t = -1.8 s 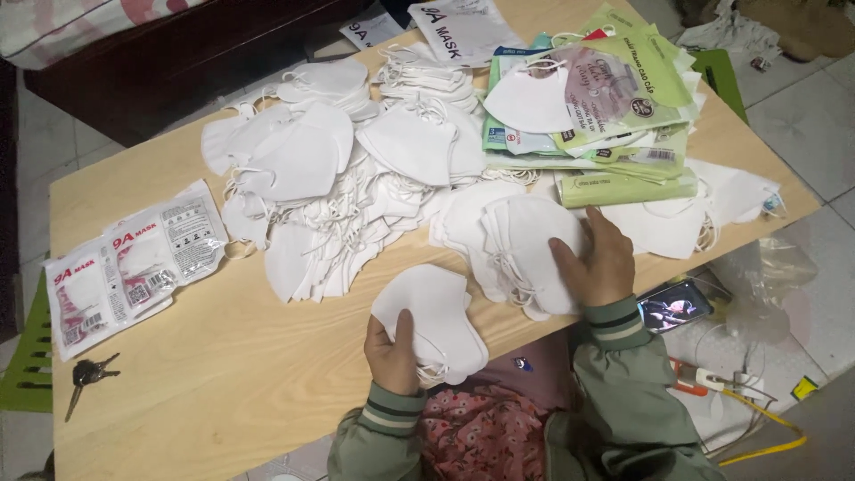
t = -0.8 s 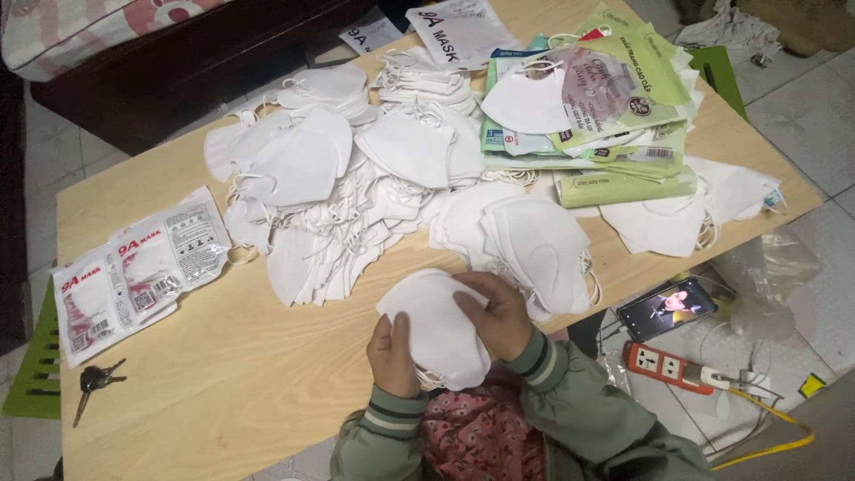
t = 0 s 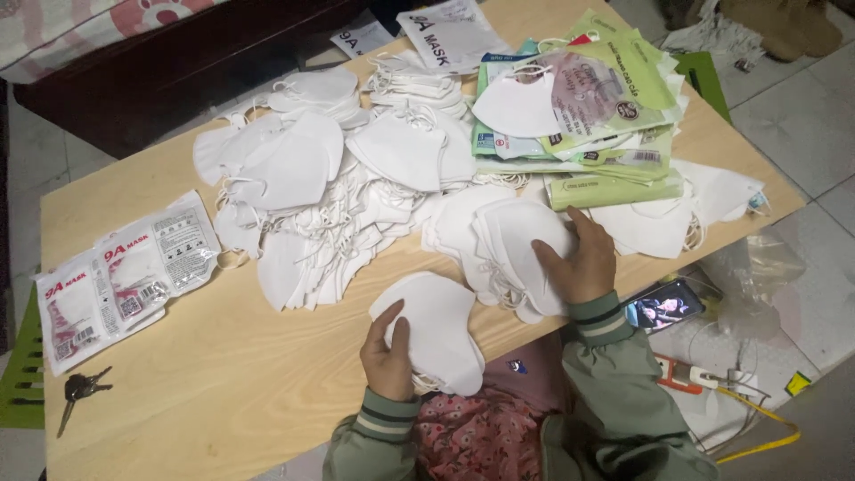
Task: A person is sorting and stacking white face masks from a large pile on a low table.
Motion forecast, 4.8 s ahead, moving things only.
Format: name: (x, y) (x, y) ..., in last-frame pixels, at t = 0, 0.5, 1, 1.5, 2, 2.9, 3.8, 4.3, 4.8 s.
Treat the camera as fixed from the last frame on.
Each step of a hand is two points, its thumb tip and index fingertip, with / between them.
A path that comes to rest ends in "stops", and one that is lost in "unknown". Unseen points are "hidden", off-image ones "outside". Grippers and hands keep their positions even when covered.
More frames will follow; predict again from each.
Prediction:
white face mask: (532, 254) (532, 254) (433, 335) hidden hidden hidden hidden hidden hidden
white face mask: hidden hidden (531, 256) (520, 242) (520, 247) (436, 325) hidden hidden hidden
white face mask: hidden hidden hidden hidden hidden (541, 249) (524, 252) (515, 257) (435, 335)
right hand: (539, 247)/(571, 210) (574, 238)/(591, 216) (455, 308)/(451, 287) (535, 249)/(568, 210) (534, 251)/(563, 213) (459, 319)/(461, 281) (531, 250)/(562, 208) (549, 244)/(553, 230) (462, 308)/(460, 294)

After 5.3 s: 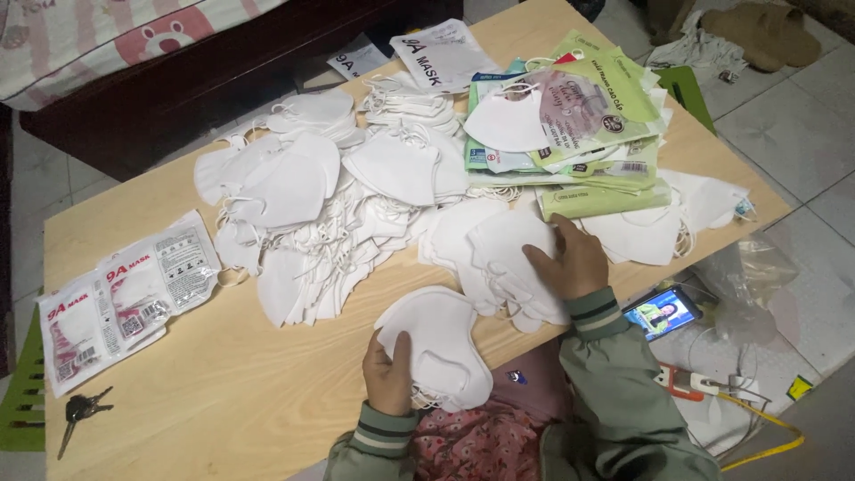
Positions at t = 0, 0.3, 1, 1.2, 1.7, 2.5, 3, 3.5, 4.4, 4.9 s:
white face mask: (517, 259) (517, 259) (509, 264) (470, 300) (445, 322) hidden hidden hidden hidden hidden
white face mask: hidden hidden hidden hidden (518, 247) (518, 247) (517, 250) (524, 254) (431, 334) hidden
left hand: (404, 339)/(402, 322) (405, 338)/(402, 325) (406, 339)/(404, 320) (393, 334)/(405, 318) (377, 336)/(399, 324) (394, 336)/(396, 321) (402, 337)/(378, 310) (403, 335)/(402, 319) (392, 334)/(394, 316) (396, 338)/(368, 309)
right hand: (529, 250)/(552, 220) (527, 251)/(553, 218) (552, 240)/(558, 227) (505, 270)/(508, 254) (486, 291)/(485, 277) (491, 293)/(497, 260) (511, 289)/(508, 262) (521, 281)/(518, 257) (504, 288)/(501, 261) (520, 273)/(516, 253)

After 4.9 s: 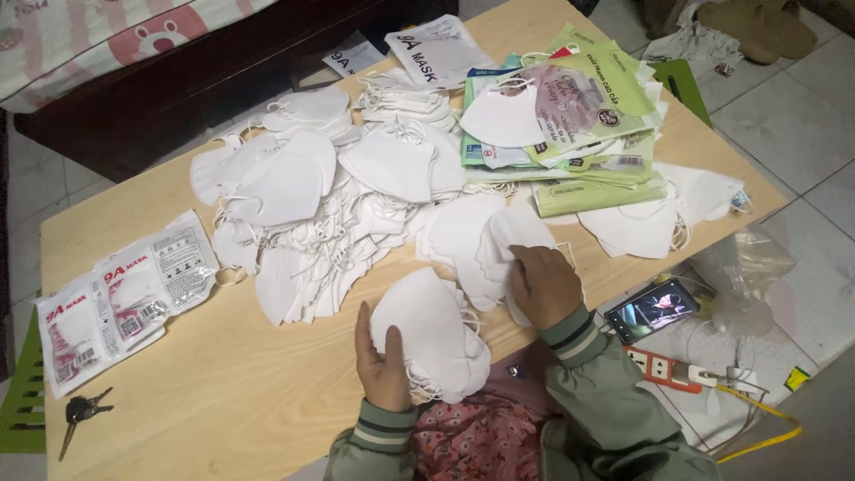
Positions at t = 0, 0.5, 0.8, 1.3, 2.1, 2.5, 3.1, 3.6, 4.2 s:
white face mask: (524, 251) (421, 319) (420, 322) hidden hidden hidden hidden hidden hidden
white face mask: hidden (524, 258) (524, 258) (522, 244) (428, 312) hidden hidden hidden hidden
left hand: (394, 334)/(366, 306) (384, 341)/(396, 315) (392, 336)/(397, 321) (391, 335)/(396, 320) (397, 345)/(397, 321) (390, 336)/(394, 325) (378, 329)/(383, 333) (383, 329)/(385, 329) (384, 329)/(385, 324)
right hand: (517, 269)/(514, 248) (433, 345)/(416, 322) (423, 346)/(412, 324) (507, 270)/(502, 245) (425, 348)/(409, 321) (487, 287)/(487, 258) (509, 271)/(503, 263) (500, 282)/(502, 260) (516, 260)/(514, 260)

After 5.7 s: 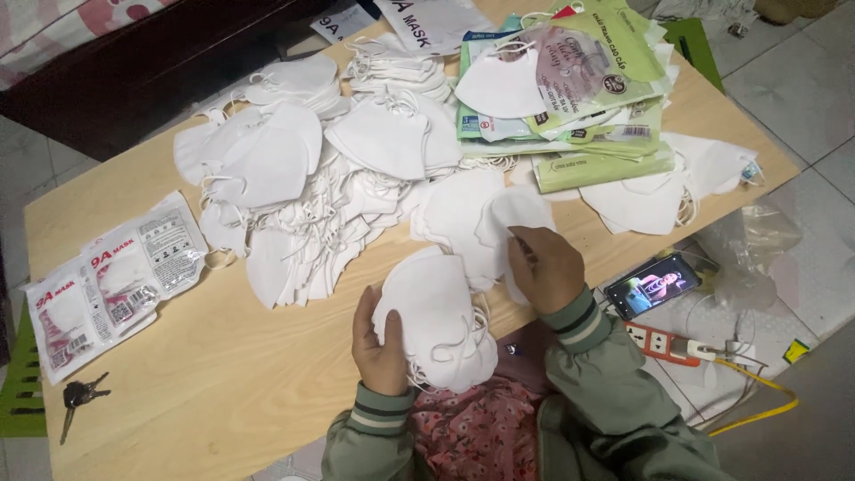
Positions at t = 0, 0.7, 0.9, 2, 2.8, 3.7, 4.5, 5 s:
stack of white face masks: (434, 321) (433, 322) (437, 322) (435, 320) (438, 325) (415, 305) (396, 277) (389, 287)
white face mask: (521, 227) (427, 302) hidden hidden hidden hidden hidden hidden
white face mask: hidden (521, 232) (521, 232) (435, 292) hidden hidden hidden hidden
white face mask: hidden hidden hidden (514, 253) (512, 238) (430, 293) hidden hidden
left hand: (394, 318)/(370, 290) (395, 316)/(391, 298) (394, 316)/(391, 297) (397, 321)/(398, 298) (393, 312)/(395, 301) (364, 303)/(375, 307) (347, 286)/(352, 283) (350, 309)/(336, 293)
right hand: (515, 247)/(513, 230) (422, 310)/(415, 286) (481, 258)/(482, 231) (412, 328)/(404, 320) (489, 252)/(488, 234) (451, 270)/(448, 255) (476, 246)/(475, 234) (497, 229)/(495, 222)

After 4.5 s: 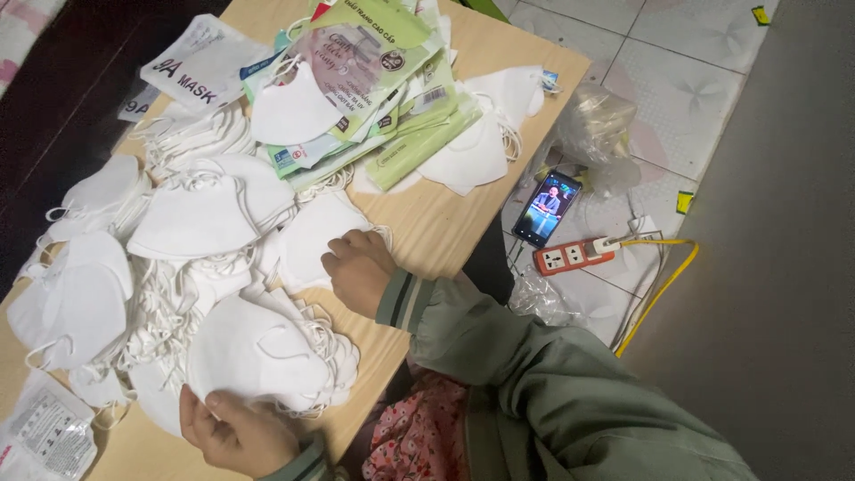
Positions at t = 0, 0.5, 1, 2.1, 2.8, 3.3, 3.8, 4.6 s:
stack of white face masks: (267, 357) (275, 364) (292, 373) (299, 363) (284, 371) (267, 376) (277, 384) (256, 372)
white face mask: (321, 238) (334, 254) (290, 347) hidden hidden hidden hidden hidden
white face mask: hidden hidden (317, 265) (317, 266) (299, 286) (224, 394) hidden hidden
white face mask: hidden hidden hidden hidden hidden (307, 282) (313, 274) (309, 251)
left hand: (212, 400)/(221, 390) (240, 411)/(222, 401) (258, 403)/(247, 380) (271, 390)/(272, 385) (257, 402)/(254, 401) (208, 436)/(226, 397) (232, 415)/(246, 379) (220, 386)/(223, 358)
right hand: (341, 279)/(334, 269) (343, 259)/(341, 252) (298, 356)/(290, 352) (354, 285)/(342, 271) (344, 281)/(335, 266) (295, 409)/(272, 402) (324, 259)/(318, 224) (335, 220)/(326, 195)

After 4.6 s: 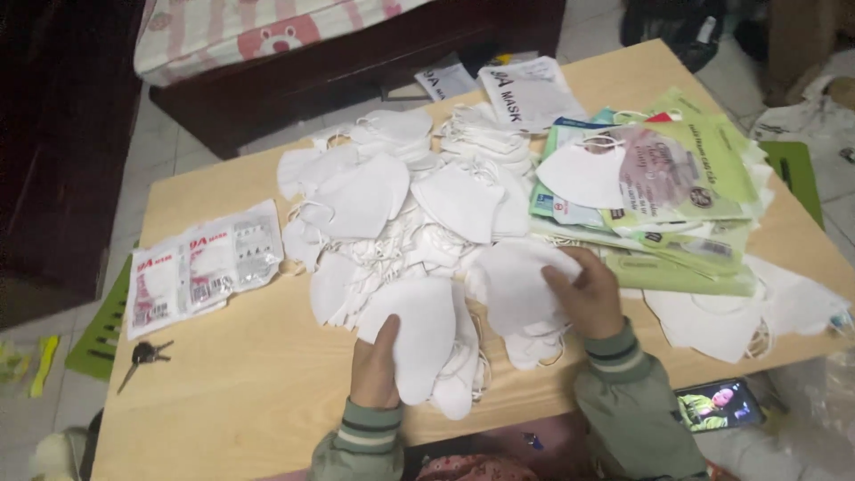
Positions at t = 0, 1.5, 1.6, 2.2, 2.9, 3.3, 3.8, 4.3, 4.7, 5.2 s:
stack of white face masks: (414, 334) (336, 357) (338, 359) (342, 344) (407, 337) (380, 330) (389, 328) (384, 331) (383, 331) (410, 345)
white face mask: hidden (511, 312) (511, 312) (488, 299) (418, 329) hidden hidden hidden hidden hidden
white face mask: hidden hidden hidden hidden hidden (505, 294) (505, 294) (505, 293) (493, 305) (416, 339)
left hand: (391, 324)/(398, 304) (312, 343)/(327, 326) (313, 346)/(324, 328) (319, 332)/(325, 312) (385, 324)/(386, 299) (349, 309)/(334, 269) (354, 309)/(365, 297) (351, 313)/(360, 299) (353, 315)/(362, 301) (386, 320)/(388, 300)
right hand: (548, 275)/(556, 253) (498, 293)/(521, 256) (499, 292)/(522, 254) (500, 263)/(499, 251) (448, 291)/(443, 280) (516, 266)/(521, 235) (517, 273)/(523, 236) (525, 265)/(527, 250) (515, 269)/(504, 250) (458, 301)/(453, 289)

